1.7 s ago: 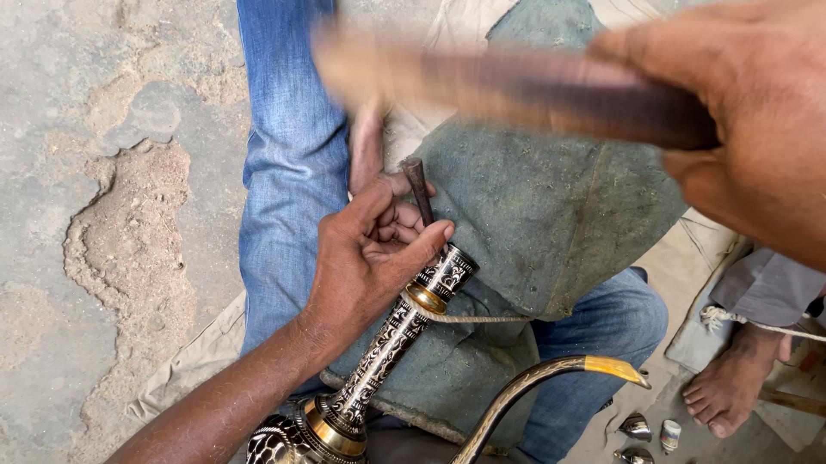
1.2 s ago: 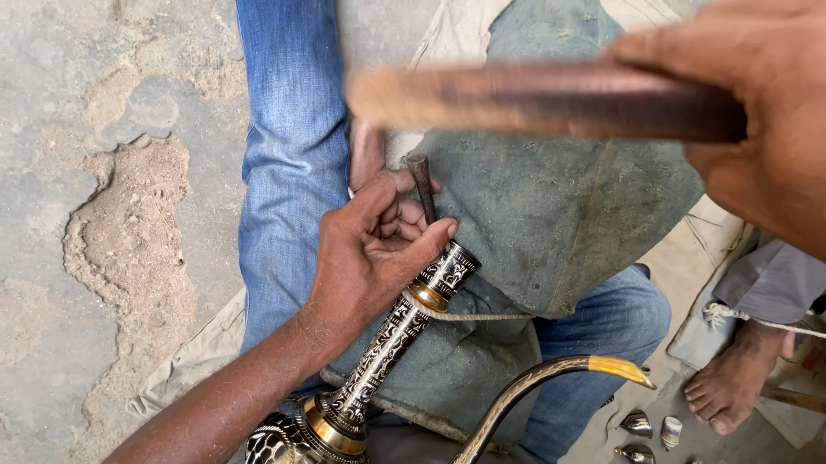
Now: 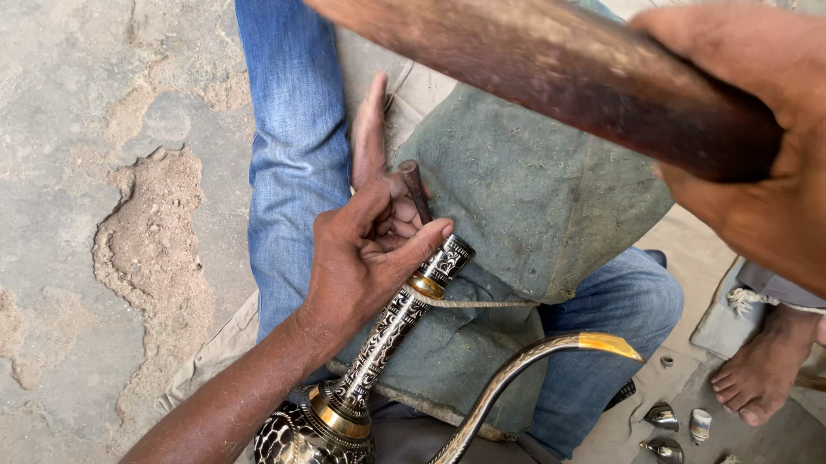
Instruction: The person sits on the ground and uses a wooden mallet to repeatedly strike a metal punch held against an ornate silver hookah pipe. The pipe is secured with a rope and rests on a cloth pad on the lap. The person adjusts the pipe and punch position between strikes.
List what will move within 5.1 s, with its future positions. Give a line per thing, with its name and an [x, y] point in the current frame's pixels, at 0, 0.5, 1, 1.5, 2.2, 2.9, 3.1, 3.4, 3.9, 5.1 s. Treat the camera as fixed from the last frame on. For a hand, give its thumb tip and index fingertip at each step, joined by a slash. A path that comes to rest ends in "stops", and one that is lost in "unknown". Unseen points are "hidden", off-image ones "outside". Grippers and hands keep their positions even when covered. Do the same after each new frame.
wooden mallet stick: [568, 67] [569, 155] [542, 120] [605, 84] [671, 96] [771, 102] [630, 160] [769, 308] [747, 102] [794, 46]
dark metal punch: [418, 195] [421, 203] [421, 194] [425, 197] [416, 197] [438, 202] [438, 207] [461, 188] [455, 184] [339, 180]
left hand: [445, 230]/[417, 219] [443, 229]/[427, 194] [444, 230]/[430, 189] [444, 231]/[432, 200] [446, 229]/[413, 226] [455, 243]/[437, 204] [456, 242]/[439, 210] [463, 235]/[467, 187] [458, 232]/[463, 166] [385, 204]/[361, 194]
right hand: [676, 157]/[626, 96] [630, 169]/[597, 92] [620, 170]/[578, 95] [627, 166]/[608, 107] [643, 174]/[625, 128] [685, 174]/[680, 136] [700, 195]/[697, 164] [722, 230]/[728, 204] [677, 228]/[687, 227] [730, 144]/[769, 136]

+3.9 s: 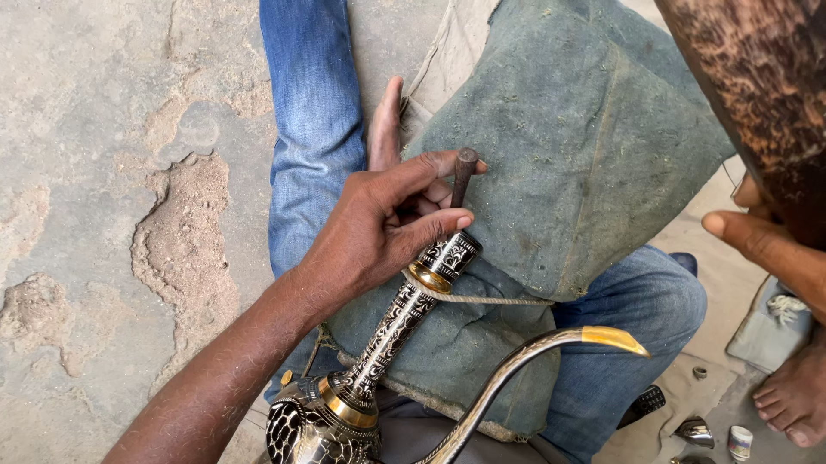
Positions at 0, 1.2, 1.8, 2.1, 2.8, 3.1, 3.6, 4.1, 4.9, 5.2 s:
wooden mallet stick: [768, 90] [818, 30] [568, 420] [568, 420] [568, 420] [568, 420] [568, 420] [568, 420] [568, 420] [557, 393]
dark metal punch: [461, 180] [347, 177] [283, 292] [263, 314] [299, 308] [271, 307] [328, 285] [416, 250] [399, 269] [379, 248]
ornate engraved metal hookah vessel with spout: [377, 354] [380, 351] [380, 351] [380, 351] [344, 353] [330, 340] [337, 354] [358, 397] [368, 391] [370, 397]
green cloth pad: [561, 180] [561, 180] [561, 180] [561, 180] [561, 180] [561, 180] [561, 180] [528, 217] [582, 270] [582, 270]
left hand: [464, 228]/[468, 162] [390, 199]/[367, 190] [292, 313]/[301, 317] [272, 335]/[292, 341] [299, 323]/[312, 332] [275, 321]/[290, 327] [336, 216]/[333, 192] [408, 269]/[419, 241] [387, 287]/[397, 257] [391, 293]/[394, 279]
right hand: [702, 227]/[715, 226] [758, 137]/[803, 127] [568, 429]/[607, 377] outside/[421, 414] outside/[320, 463] [306, 448]/[306, 436] [339, 430]/[318, 383] [533, 117]/[631, 42] [641, 230]/[716, 179] [526, 423]/[563, 363]

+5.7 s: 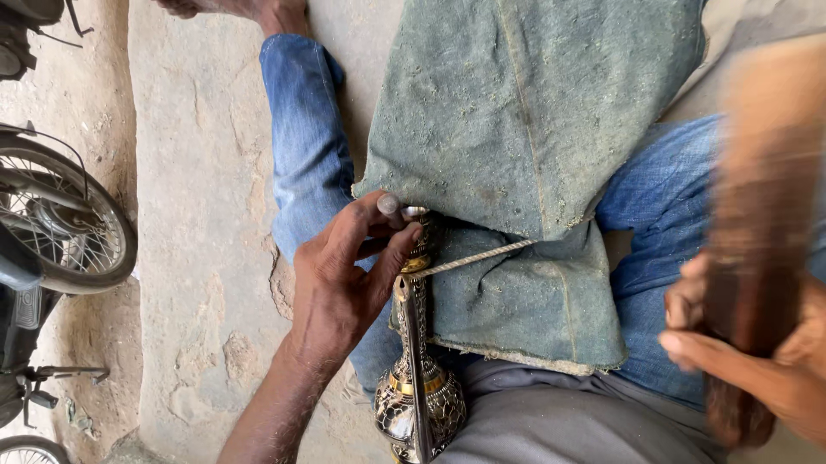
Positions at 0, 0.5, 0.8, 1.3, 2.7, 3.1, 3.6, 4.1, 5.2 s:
wooden mallet stick: [761, 232] [528, 227] [529, 228] [548, 236] [597, 150] [602, 157] [706, 186] [683, 205] [588, 252]
dark metal punch: [392, 213] [402, 224] [401, 229] [403, 224] [424, 209] [427, 210] [447, 199] [463, 199] [466, 204]
left hand: [413, 234]/[396, 197] [414, 234]/[400, 203] [414, 235]/[402, 197] [416, 242]/[406, 190] [424, 235]/[422, 183] [425, 235]/[424, 183] [447, 230]/[453, 194] [456, 233]/[468, 187] [457, 230]/[469, 185]
right hand: [678, 334]/[684, 270] [596, 290]/[613, 243] [601, 291]/[630, 253] [614, 283]/[645, 243] [618, 263]/[655, 229] [617, 270]/[651, 227] [633, 284]/[658, 241] [624, 334]/[646, 271] [616, 325]/[637, 275]

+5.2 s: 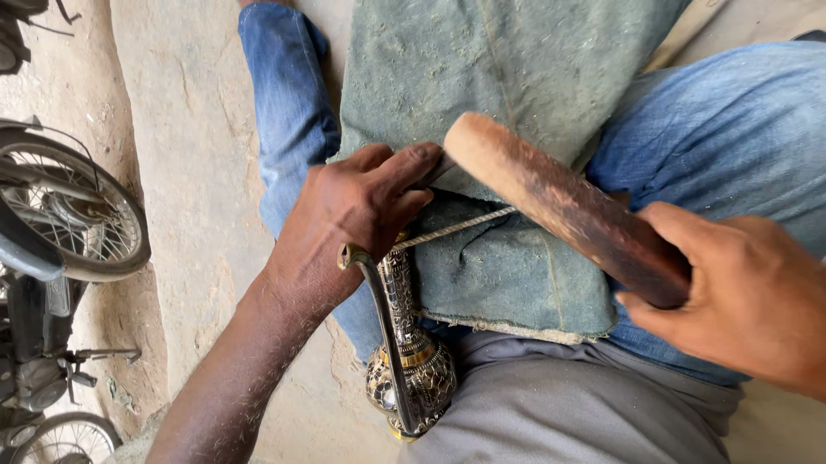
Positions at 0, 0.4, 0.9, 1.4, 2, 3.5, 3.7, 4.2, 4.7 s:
wooden mallet stick: [574, 213] [708, 133] [765, 210] [791, 224] [763, 209] [697, 235] [778, 224] [680, 242] [699, 231]
dark metal punch: [438, 169] [439, 162] [436, 164] [268, 201] [381, 280] [424, 283] [429, 278] [425, 280] [421, 286]
ornate engraved metal hookah vessel with spout: [400, 322] [400, 322] [400, 322] [400, 322] [388, 332] [421, 319] stops
left hand: [430, 198]/[439, 148] [429, 196]/[439, 146] [428, 194]/[436, 146] [289, 207]/[268, 184] [391, 305]/[390, 281] [421, 310]/[432, 264] [425, 308]/[438, 259] [420, 305]/[433, 255] [415, 311]/[431, 268]
right hand: [608, 287]/[629, 234] [610, 268]/[641, 218] [643, 203]/[673, 172] [706, 292]/[730, 277] [711, 281]/[725, 273] [690, 303]/[699, 276] [671, 300]/[683, 284] [684, 300]/[691, 279] [697, 289]/[705, 273]

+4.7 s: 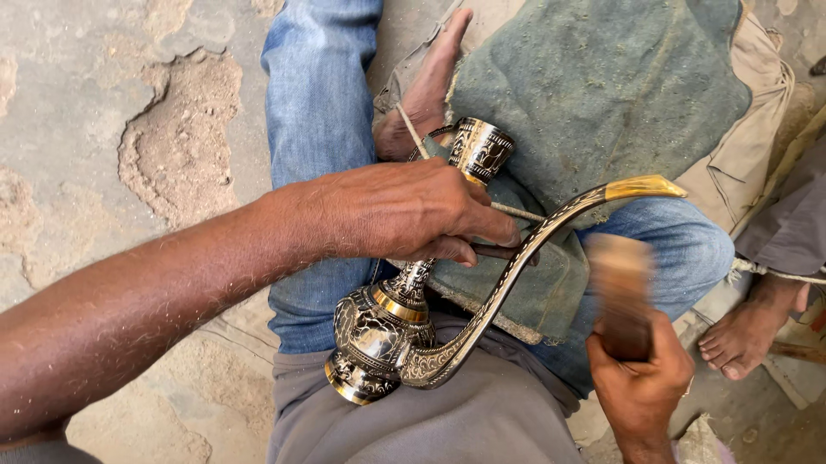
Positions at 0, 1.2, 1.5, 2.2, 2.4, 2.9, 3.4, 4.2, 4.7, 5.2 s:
wooden mallet stick: [622, 296] [703, 329] [713, 337] [587, 309] [723, 372] [623, 315] [580, 314] [689, 292] [775, 355] [652, 135]
dark metal punch: [493, 251] [496, 257] [497, 259] [497, 261] [499, 259] [499, 260] [497, 262] [427, 135] [427, 178] [441, 183]
left hand: [470, 271]/[517, 240] [471, 275]/[520, 247] [471, 274]/[522, 248] [475, 272]/[518, 245] [475, 276]/[530, 252] [472, 276]/[523, 252] [472, 278]/[527, 259] [422, 172]/[433, 144] [446, 217]/[429, 182] [452, 221]/[441, 164]
right hand: [601, 332]/[616, 323] [602, 329]/[621, 326] [605, 333]/[625, 329] [596, 338]/[616, 324] [608, 335]/[636, 334] [595, 339]/[614, 331] [583, 342]/[602, 332] [611, 327]/[639, 306] [699, 336]/[731, 286] [730, 263]/[733, 241]

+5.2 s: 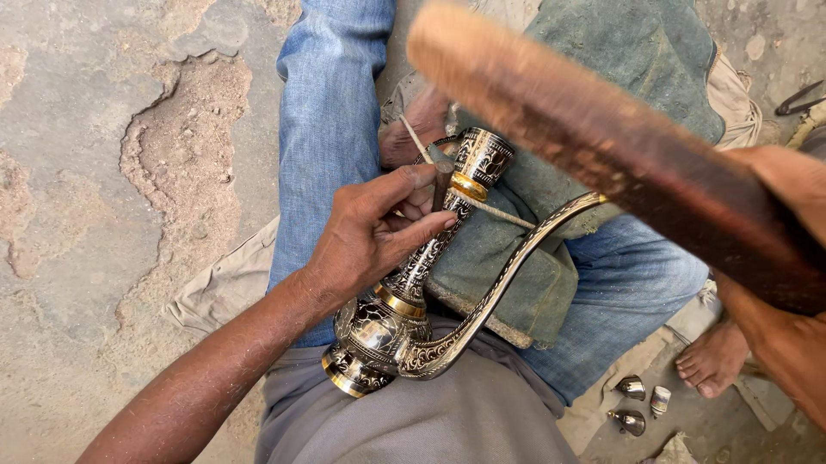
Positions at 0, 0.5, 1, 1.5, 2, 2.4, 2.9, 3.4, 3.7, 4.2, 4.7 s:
wooden mallet stick: [632, 161] [645, 126] [565, 187] [670, 172] [575, 211] [799, 205] [759, 315] [741, 372] [709, 238] [608, 219] [559, 207]
dark metal punch: [440, 188] [448, 187] [452, 194] [469, 185] [471, 194] [369, 140] [459, 170] [524, 127] [557, 130] [489, 139] hidden
left hand: [449, 225]/[441, 171] [452, 226]/[448, 174] [453, 227]/[449, 188] [463, 223]/[475, 170] [468, 229]/[471, 187] [397, 189]/[388, 154] [452, 211]/[459, 175] [508, 165]/[532, 125] [525, 163]/[569, 123] [494, 168]/[499, 128] [474, 166]/[491, 132]
right hand: [701, 283]/[704, 262] [669, 287]/[669, 186] [644, 303]/[641, 215] [672, 319]/[686, 213] [616, 314]/[645, 196] [714, 304]/[662, 300] [702, 358]/[726, 320] [666, 358]/[730, 307] [613, 332]/[646, 285] [573, 310]/[618, 270] [586, 290]/[616, 255]

